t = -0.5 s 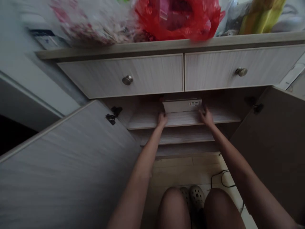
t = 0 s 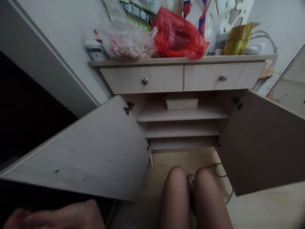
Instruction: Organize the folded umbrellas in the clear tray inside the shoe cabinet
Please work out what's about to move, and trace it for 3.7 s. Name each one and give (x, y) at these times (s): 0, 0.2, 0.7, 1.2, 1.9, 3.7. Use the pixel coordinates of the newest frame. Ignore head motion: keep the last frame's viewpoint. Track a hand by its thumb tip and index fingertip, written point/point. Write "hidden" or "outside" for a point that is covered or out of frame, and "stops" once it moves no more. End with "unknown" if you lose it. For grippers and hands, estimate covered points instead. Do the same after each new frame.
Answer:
light wood cabinet door: (93, 154) (105, 152) (138, 145) (154, 127) (154, 122) (154, 123)
light wood cabinet door: (264, 143) (257, 141) (237, 136) (212, 123) stops

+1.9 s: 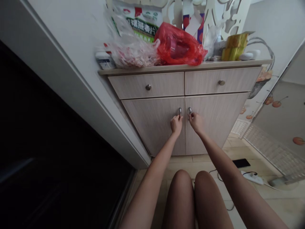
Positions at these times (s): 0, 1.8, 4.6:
light wood cabinet door: (157, 126) (157, 126) (103, 148)
light wood cabinet door: (213, 123) (214, 124) (244, 134)
left hand: (182, 117)/(182, 118) (180, 115)/(179, 113) (176, 111)/(175, 105)
right hand: (189, 115)/(190, 117) (189, 116)/(191, 113) (196, 105)/(195, 105)

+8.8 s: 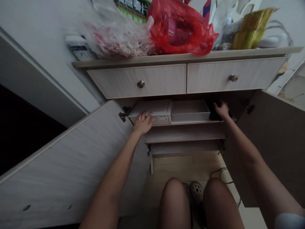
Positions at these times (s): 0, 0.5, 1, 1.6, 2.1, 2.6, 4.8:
light wood cabinet door: (79, 169) (79, 169) (96, 173) (156, 138) (154, 131) (155, 129) hidden
light wood cabinet door: (272, 143) (272, 143) (262, 143) (217, 127) (217, 123) (218, 123) (217, 126)

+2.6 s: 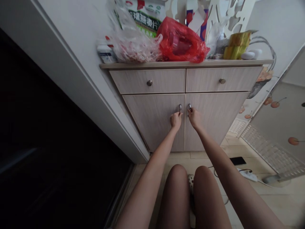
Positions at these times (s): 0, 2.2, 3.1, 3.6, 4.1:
light wood cabinet door: (157, 122) hidden (149, 137) (115, 149) (103, 149)
light wood cabinet door: (213, 121) (210, 122) (227, 133) (265, 146) (267, 143)
right hand: (189, 110)/(189, 110) (191, 108)/(191, 112) (230, 147)/(227, 145) outside (258, 148)/(252, 138)

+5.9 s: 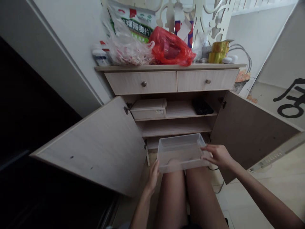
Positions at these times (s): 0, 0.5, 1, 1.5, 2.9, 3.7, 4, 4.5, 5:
blue patterned folded umbrella: (198, 107) (197, 107) (197, 108) (186, 143) (182, 144) stops
dark plaid folded umbrella: (204, 107) (204, 107) (204, 107) (204, 107) (201, 109) (183, 155) stops

